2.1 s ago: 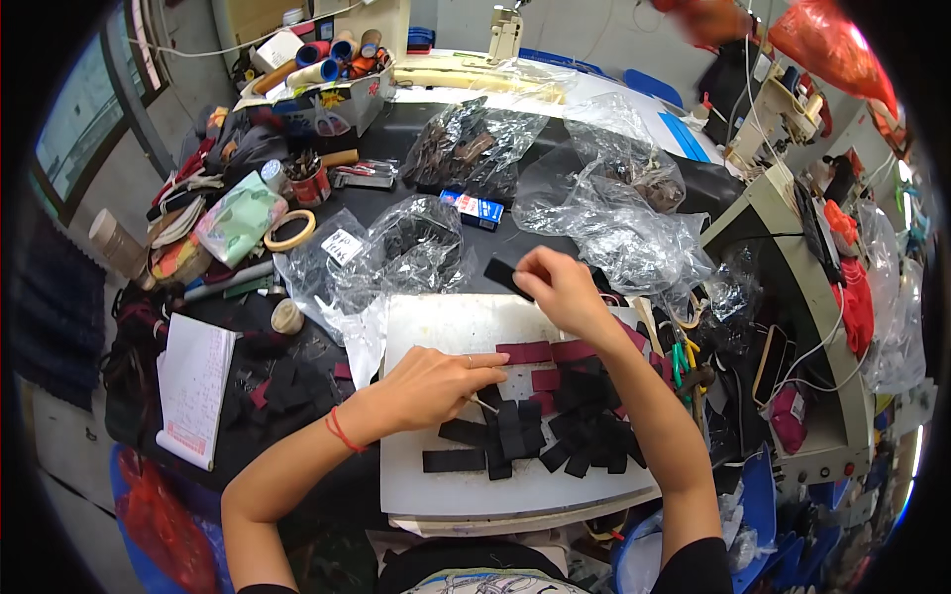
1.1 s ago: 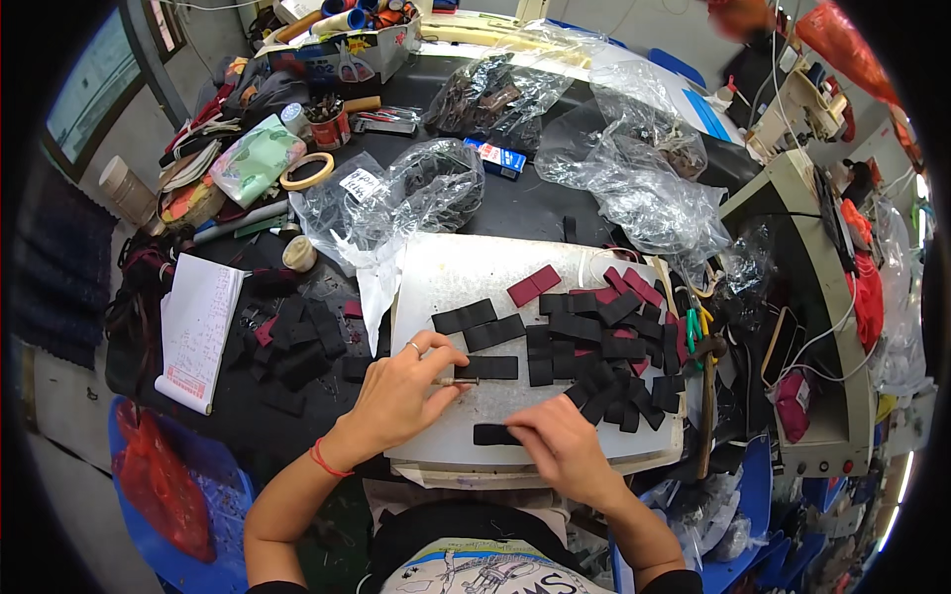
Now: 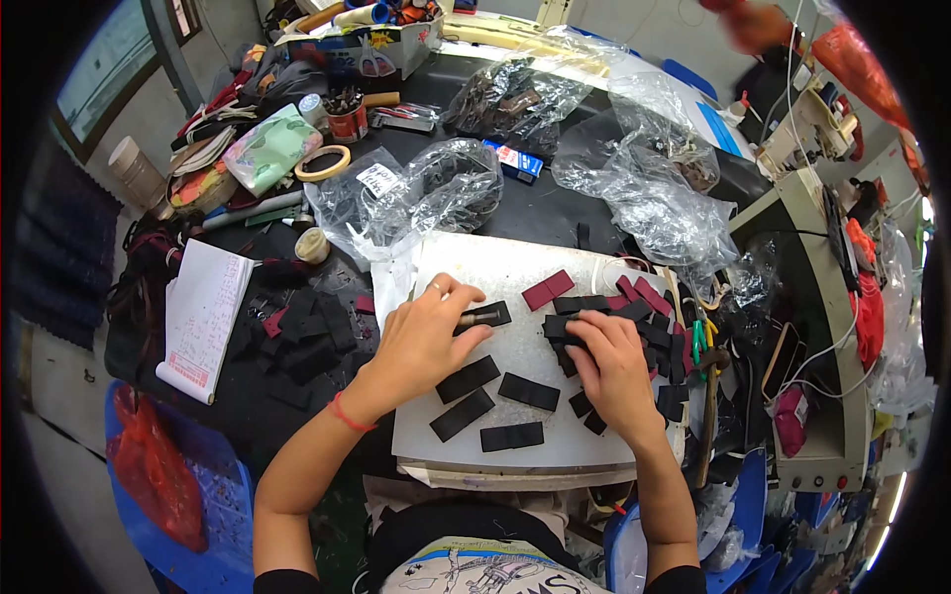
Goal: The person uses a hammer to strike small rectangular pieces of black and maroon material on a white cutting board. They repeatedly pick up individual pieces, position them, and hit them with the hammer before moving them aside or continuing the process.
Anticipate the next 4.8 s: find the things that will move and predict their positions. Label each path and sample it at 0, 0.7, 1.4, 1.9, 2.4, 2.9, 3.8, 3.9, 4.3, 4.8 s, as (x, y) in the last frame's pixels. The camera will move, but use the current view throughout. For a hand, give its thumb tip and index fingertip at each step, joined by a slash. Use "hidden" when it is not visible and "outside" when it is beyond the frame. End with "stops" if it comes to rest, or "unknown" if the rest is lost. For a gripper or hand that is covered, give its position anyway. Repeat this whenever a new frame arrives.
hammer with wooden handle: (710, 383) (710, 383) (710, 383) (710, 383) (713, 376) (744, 367) (589, 333) (591, 333) (593, 311) (509, 342)
thin metal hole punch: (478, 318) (483, 367) (448, 345) (445, 407) (466, 305) (472, 306) (478, 308) (482, 312) (507, 311) (419, 291)
black rectangular strip: (481, 316) (452, 331) (472, 340) stops
black rectangular strip: hidden (545, 348) (532, 366) stops
left hand: (481, 339)/(476, 313) (477, 386)/(483, 364) (456, 380)/(450, 356) (432, 424)/(443, 402) (477, 315)/(477, 301) (483, 322)/(483, 311) (487, 325)/(488, 318) (490, 331)/(491, 322) (498, 331)/(498, 315) (435, 307)/(437, 286)
right hand: (575, 351)/(574, 336) (565, 369)/(556, 335) (522, 409)/(517, 393) (513, 401)/(499, 380) (711, 398)/(717, 394) (724, 398)/(717, 401) (589, 374)/(608, 363) (596, 372)/(614, 359) (587, 356)/(613, 342) (525, 378)/(563, 368)

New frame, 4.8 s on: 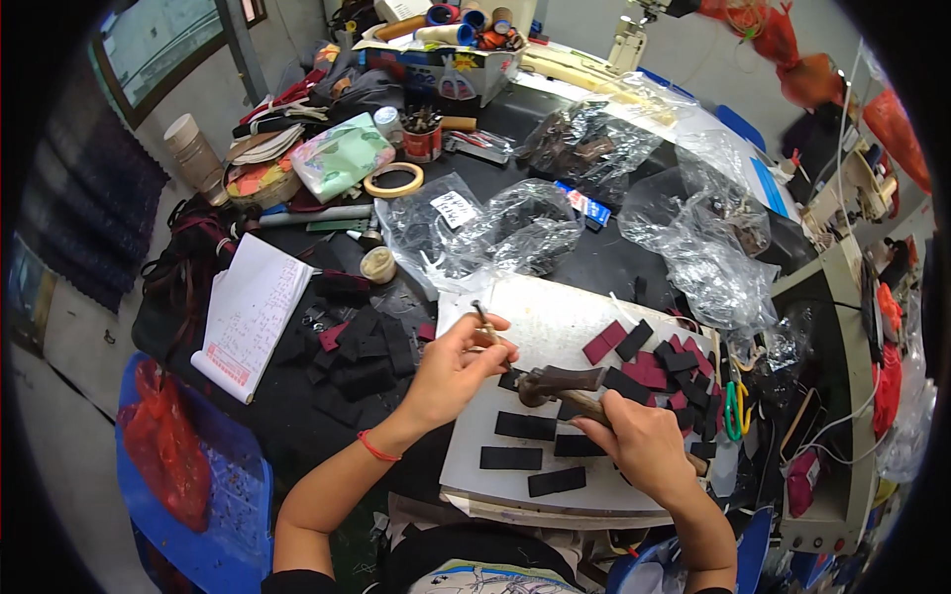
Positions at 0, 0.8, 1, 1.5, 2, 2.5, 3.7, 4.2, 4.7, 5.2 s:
hammer with wooden handle: (568, 388) (635, 350) (598, 341) (602, 377) (596, 366) (664, 414) (672, 425) (622, 433) (573, 434) (568, 432)
thin metal hole punch: (489, 328) (521, 353) (514, 348) (495, 335) (512, 361) (528, 386) (551, 401) (529, 379) (488, 373) (492, 378)
left hand: (503, 346)/(506, 325) (512, 368)/(522, 355) (514, 371)/(517, 350) (504, 357)/(507, 348) (514, 385)/(523, 368) (541, 405)/(543, 392) (550, 422)/(554, 408) (535, 399)/(535, 380) (497, 390)/(500, 371) (503, 399)/(504, 384)
right hand: (578, 424)/(614, 418) (636, 399)/(650, 384) (608, 394)/(626, 373) (604, 418)/(629, 411) (613, 402)/(629, 384) (650, 450)/(667, 437) (663, 456)/(678, 440) (615, 462)/(643, 454) (581, 464)/(613, 458) (589, 459)/(617, 451)

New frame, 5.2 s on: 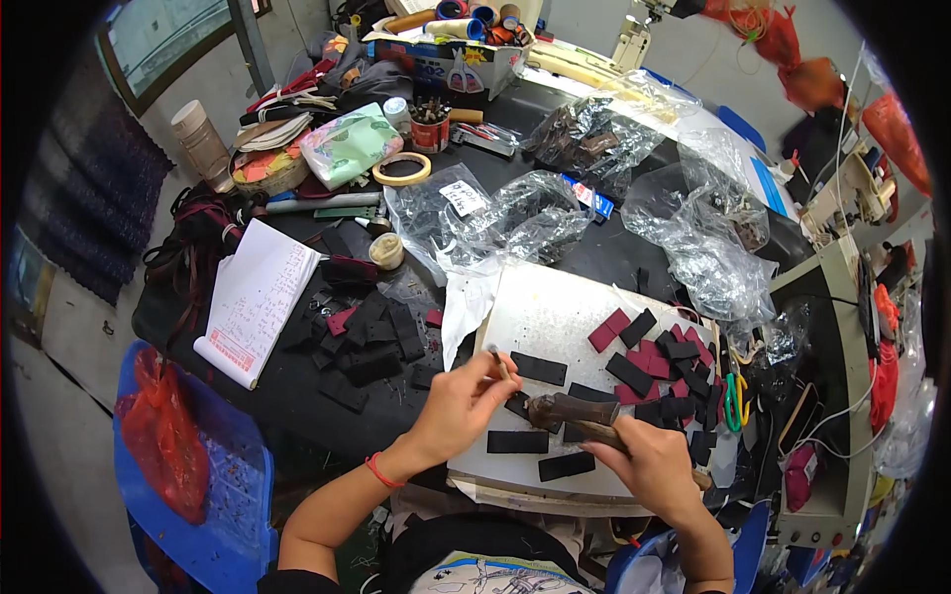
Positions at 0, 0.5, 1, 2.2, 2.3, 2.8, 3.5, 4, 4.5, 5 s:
hammer with wooden handle: (576, 416) (580, 407) (578, 411) (696, 417) (777, 437) (639, 431) (637, 420) (549, 449) (551, 446) (582, 418)
thin metal hole punch: (499, 364) (510, 361) (515, 371) (544, 420) (556, 426) (526, 408) (533, 400) (464, 408) (478, 414) (491, 414)
left hand: (510, 385)/(512, 370) (516, 383)/(513, 367) (513, 395)/(521, 379) (542, 436)/(544, 422) (550, 440)/(553, 424) (537, 425)/(534, 415) (539, 422)/(535, 408) (477, 424)/(480, 401) (488, 432)/(489, 414) (492, 433)/(491, 421)
right hand: (595, 445)/(622, 437) (593, 439)/(628, 434) (592, 443)/(625, 437) (679, 457)/(682, 444) (698, 460)/(699, 451) (638, 468)/(650, 448) (635, 464)/(651, 444) (567, 479)/(603, 471) (570, 477)/(608, 469) (587, 461)/(624, 453)

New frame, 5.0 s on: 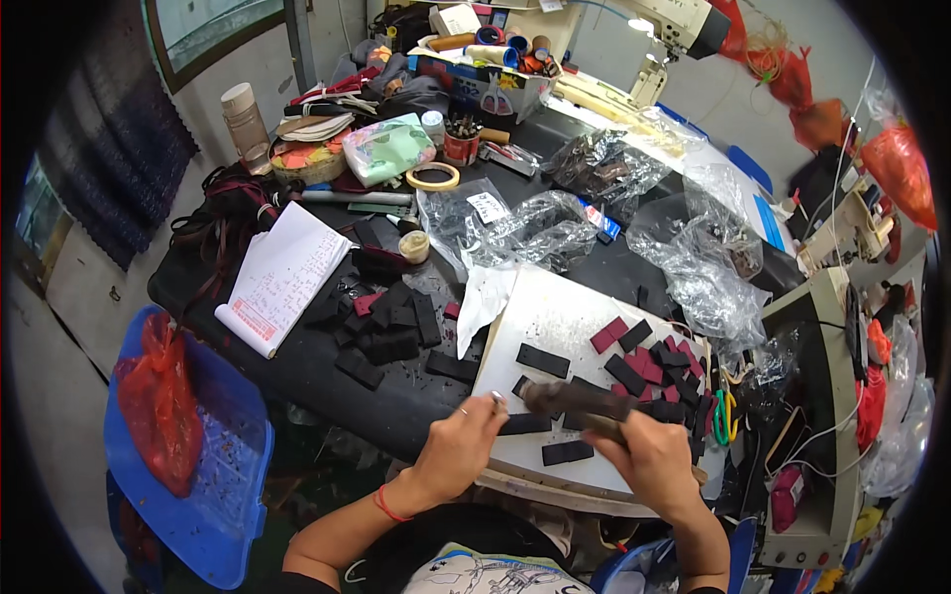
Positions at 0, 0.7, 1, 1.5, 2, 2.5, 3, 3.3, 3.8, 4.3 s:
hammer with wooden handle: (580, 405) (631, 410) (609, 415) (626, 472) (626, 471) (670, 440) (762, 462) (663, 440) (595, 464) (616, 458)
thin metal hole punch: (496, 399) (513, 422) (497, 392) (560, 420) (567, 429) (567, 417) (596, 448) (574, 411) (519, 421) (534, 427)
left hand: (496, 417)/(495, 406) (503, 436)/(507, 419) (500, 419)/(499, 404) (570, 434)/(572, 420) (574, 443)/(578, 430) (579, 433)/(574, 423) (588, 457)/(592, 445) (580, 428)/(578, 414) (534, 435)/(535, 417) (541, 444)/(544, 432)
right hand: (582, 445)/(616, 440) (604, 458)/(629, 434) (607, 447)/(625, 427) (626, 496)/(652, 495) (631, 499)/(644, 482) (660, 475)/(672, 460) (692, 483)/(701, 471) (656, 477)/(678, 467) (604, 496)/(629, 487) (624, 491)/(648, 479)

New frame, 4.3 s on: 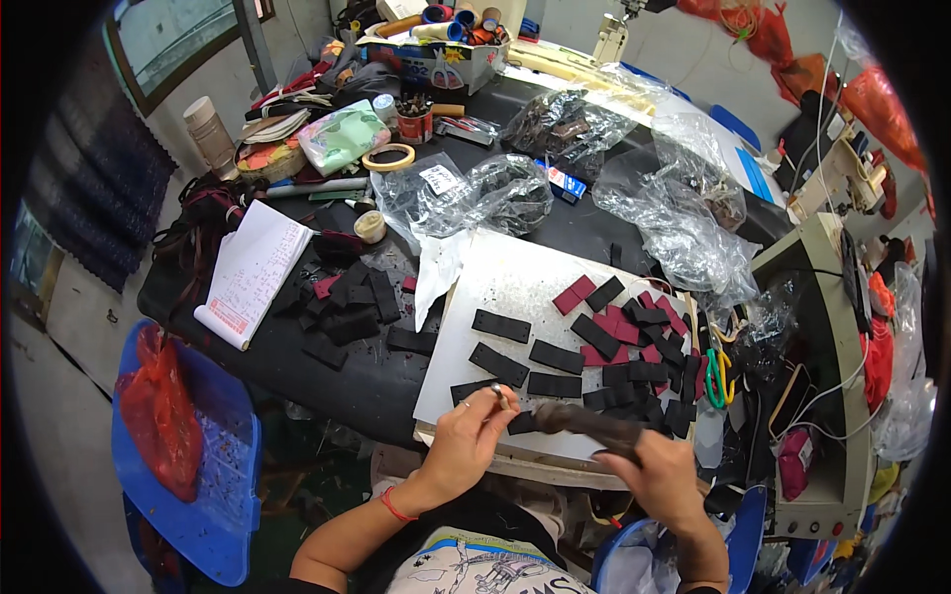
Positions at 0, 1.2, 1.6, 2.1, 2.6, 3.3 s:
hammer with wooden handle: (591, 426) (625, 402) (666, 411) (793, 412) (661, 398) (655, 375)
thin metal hole punch: (501, 396) (529, 400) (560, 349) (594, 381) (558, 346) (580, 360)
left hand: (509, 414)/(512, 401) (519, 421)/(521, 402) (571, 366)/(571, 353) (579, 390)/(586, 376) (573, 365)/(566, 357) (579, 393)/(582, 378)
right hand: (603, 462)/(630, 448) (630, 435)/(645, 422) (657, 445)/(673, 430) (707, 427)/(712, 419) (654, 436)/(668, 421) (660, 413)/(681, 402)

